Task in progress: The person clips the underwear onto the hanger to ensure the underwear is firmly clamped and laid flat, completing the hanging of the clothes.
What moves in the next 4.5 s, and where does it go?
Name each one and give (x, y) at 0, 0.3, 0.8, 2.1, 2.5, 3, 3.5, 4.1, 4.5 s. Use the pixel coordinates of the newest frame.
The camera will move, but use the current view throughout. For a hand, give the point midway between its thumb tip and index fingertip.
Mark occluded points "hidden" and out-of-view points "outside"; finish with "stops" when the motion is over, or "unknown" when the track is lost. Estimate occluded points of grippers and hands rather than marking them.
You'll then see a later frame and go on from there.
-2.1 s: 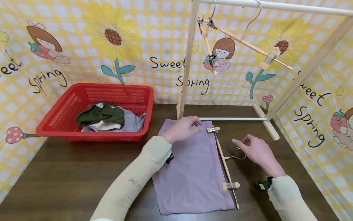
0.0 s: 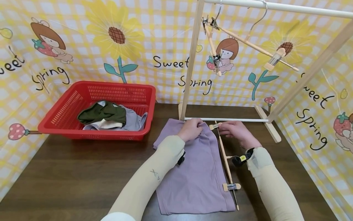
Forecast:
mauve underwear: (192, 170) (192, 170) (193, 169) (193, 168) (192, 166) (191, 160) (191, 162) (192, 163) (192, 158)
wooden clip hanger: (225, 158) (226, 157) (226, 157) (222, 156) (224, 153) (223, 149) (219, 150) stops
left hand: (197, 127) (197, 124) (196, 123) (196, 119) (181, 129) (172, 115) (174, 118) (177, 115) (182, 123)
right hand: (212, 124) (214, 123) (213, 121) (209, 121) (214, 118) (214, 116) (210, 121) (216, 122) (223, 134)

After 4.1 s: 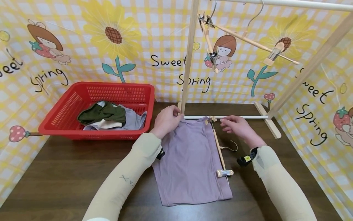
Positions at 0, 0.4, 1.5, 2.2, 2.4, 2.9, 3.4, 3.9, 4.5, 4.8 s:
wooden clip hanger: (218, 147) (218, 147) (218, 147) (220, 147) (224, 146) (225, 147) (228, 152) (225, 146) stops
left hand: (176, 113) (181, 121) (203, 168) (211, 188) (212, 193) (216, 192) (217, 186) (216, 186) (216, 185) (211, 183)
right hand: (215, 119) (222, 132) (227, 177) (226, 172) (230, 169) (229, 170) (235, 175) (228, 168) (226, 176) (234, 175)

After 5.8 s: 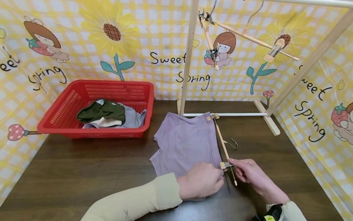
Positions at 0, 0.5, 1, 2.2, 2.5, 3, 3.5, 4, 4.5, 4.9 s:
mauve underwear: (186, 152) (186, 151) (187, 151) (188, 152) (189, 151) (196, 163) (198, 158) (197, 158) (202, 154) (211, 147)
wooden clip hanger: (223, 142) (223, 142) (222, 141) (220, 141) (220, 141) (221, 141) (223, 138) (223, 137) (225, 132) (233, 126)
left hand: (212, 178) (213, 177) (217, 175) (219, 175) (216, 178) (200, 138) (187, 84) (182, 64) stops
right hand: (229, 166) (230, 165) (228, 166) (213, 137) (213, 137) (213, 139) (216, 138) (217, 138) (219, 133) (227, 125)

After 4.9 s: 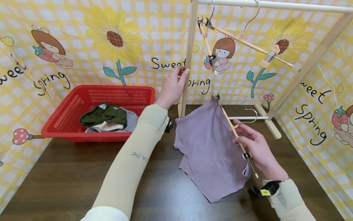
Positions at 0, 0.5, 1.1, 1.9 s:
mauve underwear: (212, 150) (233, 134) (255, 121) (286, 95)
wooden clip hanger: (233, 129) (251, 113) (273, 94) (306, 58)
right hand: (228, 128) (244, 115) (266, 97) (303, 60)

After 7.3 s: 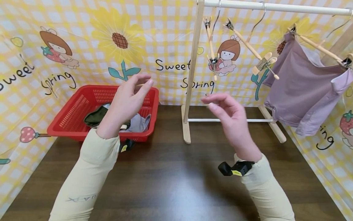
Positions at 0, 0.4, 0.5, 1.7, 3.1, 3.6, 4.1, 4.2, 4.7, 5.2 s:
light gray-lavender underwear: (137, 124) (137, 124) (137, 124) (137, 124) (137, 124) (142, 123) (140, 116) (141, 112) stops
left hand: (147, 81) (137, 90) (133, 92) (126, 87) (139, 111) (133, 121) (130, 104) (128, 99) (127, 90) (140, 105)
right hand: (201, 103) (171, 115) (166, 115) (135, 135) stops

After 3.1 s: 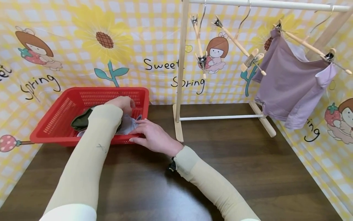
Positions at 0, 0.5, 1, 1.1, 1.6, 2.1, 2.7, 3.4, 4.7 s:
light gray-lavender underwear: (128, 125) (130, 125) (129, 118) (130, 114) (131, 113) (133, 115) (128, 106) (129, 94) (178, 122)
left hand: (128, 113) (123, 122) (118, 106) (116, 100) (114, 91) (130, 107) (120, 88) (119, 68) (165, 128)
right hand: (126, 138) (125, 138) (125, 138) (125, 138) (125, 137) (125, 138) (125, 137) (143, 108) (181, 97)

